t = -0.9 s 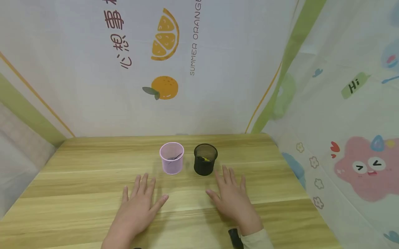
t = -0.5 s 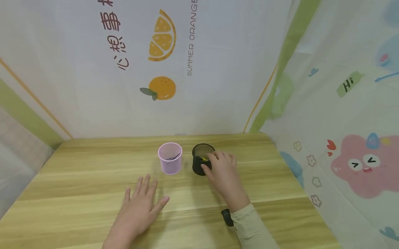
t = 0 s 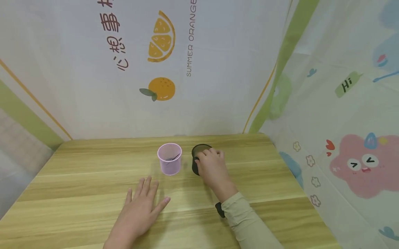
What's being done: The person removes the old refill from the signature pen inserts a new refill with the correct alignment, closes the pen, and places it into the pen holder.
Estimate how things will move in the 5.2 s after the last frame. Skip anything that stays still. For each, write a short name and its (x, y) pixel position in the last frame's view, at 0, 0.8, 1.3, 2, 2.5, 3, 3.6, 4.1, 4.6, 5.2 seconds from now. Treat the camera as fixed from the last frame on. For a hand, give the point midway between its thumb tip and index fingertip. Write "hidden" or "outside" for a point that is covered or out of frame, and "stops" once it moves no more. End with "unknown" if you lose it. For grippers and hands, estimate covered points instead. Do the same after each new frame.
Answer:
yellow pen barrel: hidden hidden (186, 159) (185, 188) (183, 194) (184, 193) stops
black pen grip section: hidden hidden (206, 161) (203, 186) (200, 192) (198, 194) (198, 189) (197, 190) (197, 190) (201, 190)
left hand: (159, 190) (161, 191) (162, 185) (178, 190) (175, 195) (176, 194) (174, 195) (173, 196) (175, 194) (176, 194)
right hand: (193, 160) (202, 154) (205, 163) (204, 187) (199, 193) (197, 196) (197, 192) stops

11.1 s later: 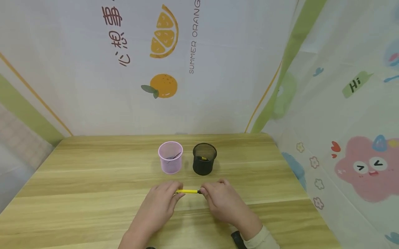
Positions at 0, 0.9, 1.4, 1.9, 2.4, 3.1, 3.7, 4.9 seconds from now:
yellow pen barrel: (186, 192) (182, 192) (181, 195) (175, 194) (171, 191) (170, 193) (171, 196) (170, 212)
black pen grip section: (199, 192) (202, 194) (204, 200) (206, 202) (206, 199) (208, 197) (207, 197) (209, 201)
left hand: (180, 193) (176, 193) (175, 193) (171, 193) (167, 192) (167, 194) (167, 197) (163, 215)
right hand: (199, 193) (197, 196) (194, 201) (197, 202) (198, 200) (199, 198) (198, 198) (200, 202)

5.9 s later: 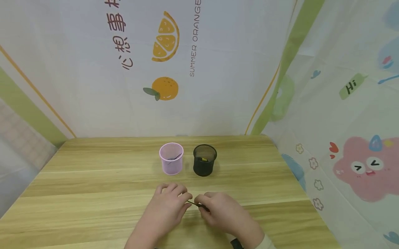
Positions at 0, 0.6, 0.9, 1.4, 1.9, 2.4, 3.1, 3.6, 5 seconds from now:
black pen grip section: (204, 207) (205, 207) (209, 206) (213, 204) (212, 204) (211, 205) stops
thin black pen refill: (193, 203) (192, 203) (190, 200) (189, 185) (190, 180) stops
left hand: (187, 201) (181, 202) (177, 199) (177, 189) (176, 183) (177, 183) (178, 183) (178, 184) (172, 207)
right hand: (195, 207) (197, 207) (201, 206) (205, 205) (205, 205) (203, 206) stops

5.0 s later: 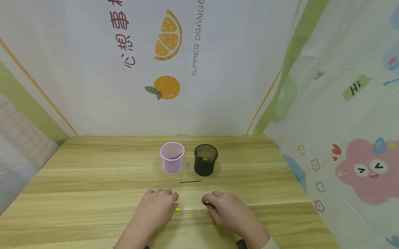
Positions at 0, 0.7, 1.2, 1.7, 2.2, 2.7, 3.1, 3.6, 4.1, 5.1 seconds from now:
black pen grip section: (209, 205) (208, 207) (207, 207) (207, 206) (209, 206) (208, 206) (208, 207) (208, 207) (209, 202) (205, 194)
thin black pen refill: (178, 156) (178, 156) (178, 156) hidden hidden hidden (179, 139) (183, 136) (184, 164) (189, 193)
left hand: (172, 206) (168, 211) (170, 173) (174, 156) (173, 156) (173, 155) (173, 146) (176, 142) (179, 169) (185, 197)
right hand: (202, 205) (203, 209) (202, 210) (202, 209) (204, 209) (204, 209) (203, 210) (203, 211) (205, 205) (199, 196)

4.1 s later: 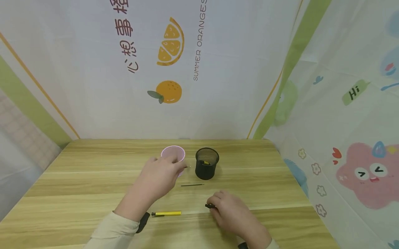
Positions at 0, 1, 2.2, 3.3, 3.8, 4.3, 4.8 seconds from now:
yellow pen barrel: (166, 213) (166, 213) (166, 213) (174, 212) (181, 196) (182, 196) (184, 199)
black pen grip section: (210, 205) (206, 197) (201, 203) (213, 199) (211, 202) (212, 202) (206, 199)
thin black pen refill: (186, 167) (191, 196) hidden (202, 194) (197, 197) (199, 200) (194, 199)
left hand: (181, 172) (186, 200) (200, 200) (169, 216) (177, 201) (178, 199) (180, 201)
right hand: (206, 208) (200, 199) (195, 204) (204, 201) (202, 203) (204, 204) (206, 200)

